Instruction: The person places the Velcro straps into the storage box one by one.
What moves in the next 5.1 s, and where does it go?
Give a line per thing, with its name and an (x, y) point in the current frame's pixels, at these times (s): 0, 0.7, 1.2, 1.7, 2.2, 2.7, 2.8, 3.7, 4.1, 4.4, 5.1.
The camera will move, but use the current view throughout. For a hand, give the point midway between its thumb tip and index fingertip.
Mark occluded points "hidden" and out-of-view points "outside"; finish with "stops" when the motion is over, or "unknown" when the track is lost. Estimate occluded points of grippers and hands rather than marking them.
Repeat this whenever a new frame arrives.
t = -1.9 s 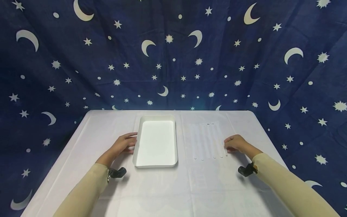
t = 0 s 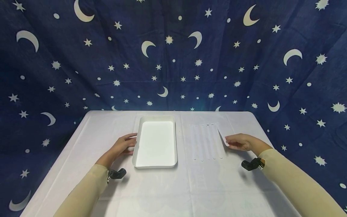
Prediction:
white Velcro strap: (222, 135) (221, 132) (218, 129) (212, 133) (205, 135) (200, 134) (199, 134) (189, 134) (184, 133) (179, 134) (167, 134)
right hand: (227, 141) (227, 139) (224, 136) (216, 140) (208, 143) (202, 143) (201, 143) (191, 143) (186, 142) (181, 142) (168, 143)

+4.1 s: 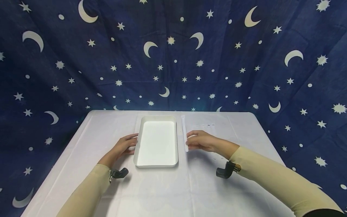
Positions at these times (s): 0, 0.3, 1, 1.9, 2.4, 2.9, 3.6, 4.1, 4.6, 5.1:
white Velcro strap: (185, 133) (180, 133) (168, 134) (156, 138) (148, 143) (146, 143) (144, 143) stops
right hand: (187, 141) (182, 141) (169, 142) (157, 144) (149, 149) (146, 149) (144, 150) (143, 152) (144, 151) (162, 140)

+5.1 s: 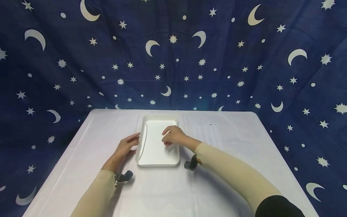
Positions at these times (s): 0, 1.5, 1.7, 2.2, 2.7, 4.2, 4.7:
right hand: (163, 139) (225, 148) stops

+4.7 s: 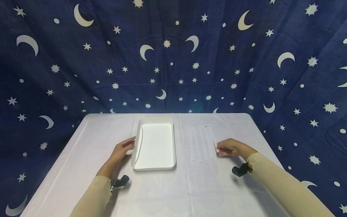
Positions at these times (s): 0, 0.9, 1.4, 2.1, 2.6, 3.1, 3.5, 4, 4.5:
white Velcro strap: (214, 140) (215, 135) (215, 132) (207, 134) (197, 133) (188, 133) (182, 132) (177, 134) (170, 135)
right hand: (218, 149) (219, 143) (219, 140) (212, 142) (202, 142) (193, 141) (186, 141) (181, 143) (173, 144)

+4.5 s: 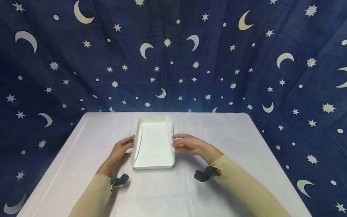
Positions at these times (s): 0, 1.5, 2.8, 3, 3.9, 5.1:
white Velcro strap: (170, 134) (154, 138) (146, 142) (145, 143) stops
right hand: (173, 143) (154, 148) (146, 150) (145, 151) (146, 153) (208, 140)

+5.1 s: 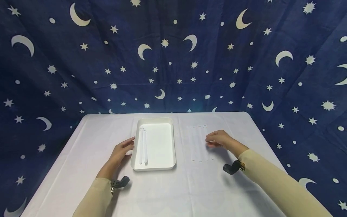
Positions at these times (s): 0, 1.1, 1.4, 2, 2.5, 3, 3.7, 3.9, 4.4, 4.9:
white Velcro strap: (208, 142) (208, 142) (208, 142) (208, 142) (207, 142) (208, 139) (208, 136) (208, 134) (208, 133) (205, 132)
right hand: (208, 140) (212, 150) (212, 150) (212, 149) (211, 148) (211, 147) (210, 142) (210, 141) (211, 139) (209, 141)

